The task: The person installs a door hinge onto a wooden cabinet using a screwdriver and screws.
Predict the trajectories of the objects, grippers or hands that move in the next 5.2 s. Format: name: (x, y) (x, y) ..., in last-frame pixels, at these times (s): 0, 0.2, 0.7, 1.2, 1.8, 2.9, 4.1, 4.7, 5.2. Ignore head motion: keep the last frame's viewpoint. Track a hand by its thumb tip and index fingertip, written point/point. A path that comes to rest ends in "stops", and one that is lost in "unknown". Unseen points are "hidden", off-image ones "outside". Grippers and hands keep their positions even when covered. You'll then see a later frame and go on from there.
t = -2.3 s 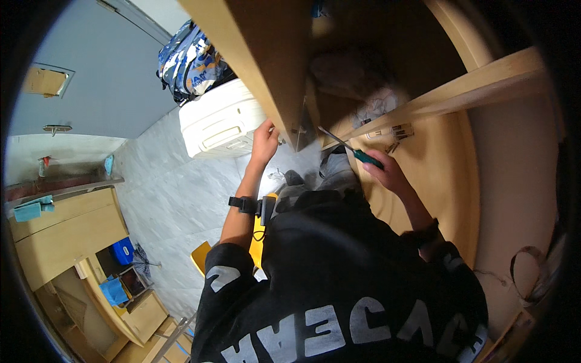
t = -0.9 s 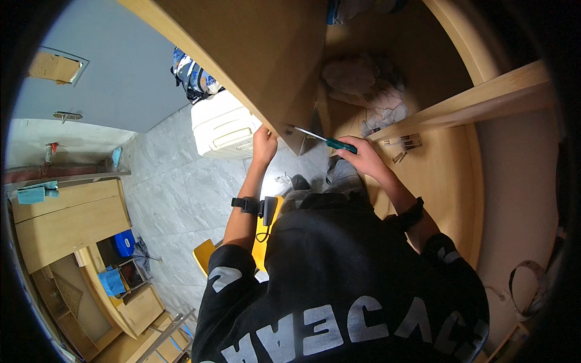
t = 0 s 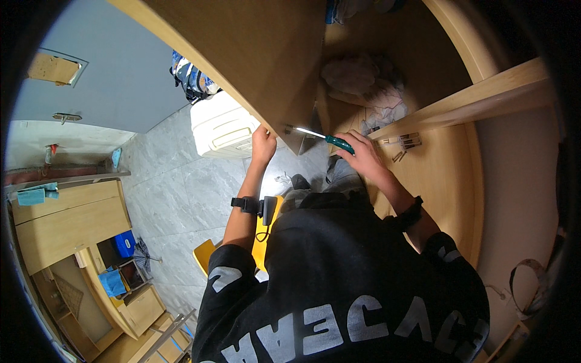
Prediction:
wooden cabinet door: (259, 54) (256, 55) (260, 54) (266, 55) (268, 54) (274, 51) (280, 49) stops
right hand: (342, 151)/(340, 137) (347, 149)/(344, 132) (352, 137)/(347, 134) (351, 139)/(348, 135) (342, 144)/(342, 137) (333, 151)/(326, 136) stops

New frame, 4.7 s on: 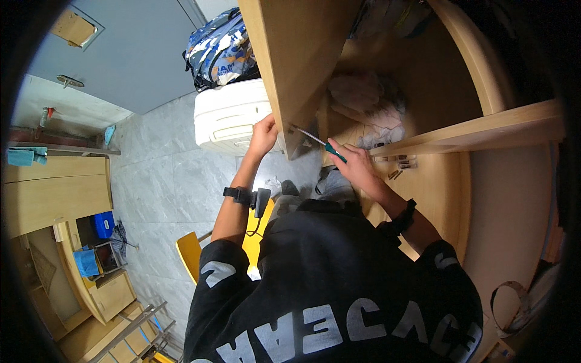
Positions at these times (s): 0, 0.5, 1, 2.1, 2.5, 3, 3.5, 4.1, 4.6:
green-handled screwdriver: (326, 146) (327, 148) (326, 143) (320, 154) (308, 148) (309, 149) stops
wooden cabinet door: (299, 54) (297, 53) (292, 50) (271, 56) (268, 56) (271, 57) (275, 54) (268, 14) outside
left hand: (280, 123)/(283, 115) (280, 122)/(284, 116) (278, 123)/(282, 116) (278, 135)/(276, 127) (279, 135)/(276, 128) stops
right hand: (334, 156)/(332, 137) (333, 157)/(331, 140) (334, 152)/(334, 132) (323, 162)/(320, 151) (312, 157)/(311, 144) (312, 157)/(310, 143) (320, 159)/(313, 144) (327, 150)/(326, 149) (338, 153)/(336, 153)

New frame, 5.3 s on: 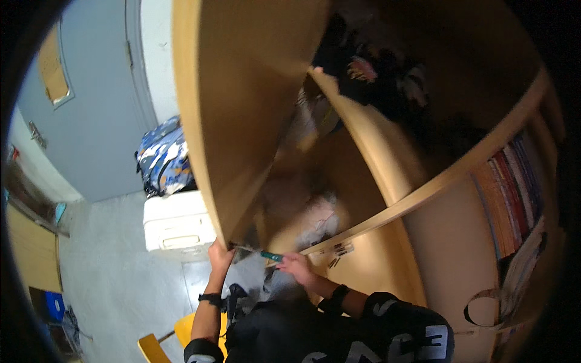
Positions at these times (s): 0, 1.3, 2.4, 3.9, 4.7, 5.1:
green-handled screwdriver: (261, 253) (256, 255) (254, 258) (263, 257) (320, 297) (349, 303)
wooden cabinet door: (245, 113) (198, 116) (200, 131) (198, 152) (314, 173) (311, 164)
left hand: (235, 247)/(227, 236) (228, 249)/(224, 240) (230, 246)/(224, 238) (233, 251)/(230, 242) (295, 255)/(288, 249) (297, 253)/(288, 246)
right hand: (286, 257)/(282, 255) (276, 266)/(273, 258) (273, 266)/(270, 265) (269, 256)/(271, 261) (322, 299)/(320, 301) (352, 305)/(348, 307)

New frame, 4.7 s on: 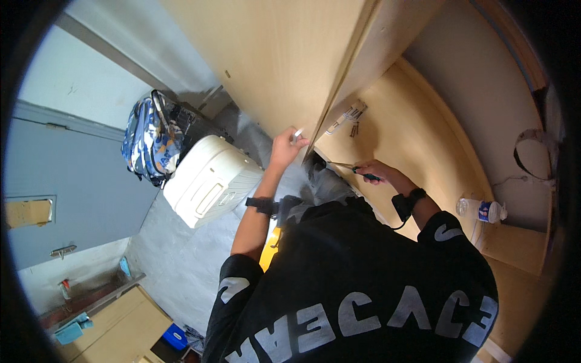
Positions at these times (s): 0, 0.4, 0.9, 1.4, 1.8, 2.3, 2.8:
green-handled screwdriver: (355, 169) (386, 162) (417, 157) (413, 172) (410, 176) (408, 168) (415, 178)
wooden cabinet door: (277, 59) (269, 53) (275, 50) (280, 48) (251, 54) (244, 63) (244, 63)
left hand: (307, 142)/(299, 139) (309, 137)/(298, 137) (309, 135)/(299, 135) (314, 133)/(303, 135) (299, 147)/(290, 148) (295, 156)/(283, 150) (296, 231)/(294, 230)
right hand: (358, 169)/(357, 172) (390, 163)/(388, 167) (419, 156)/(421, 163) (415, 172)/(416, 178) (410, 179)/(410, 185) (410, 182)/(413, 177) (416, 186)/(420, 179)

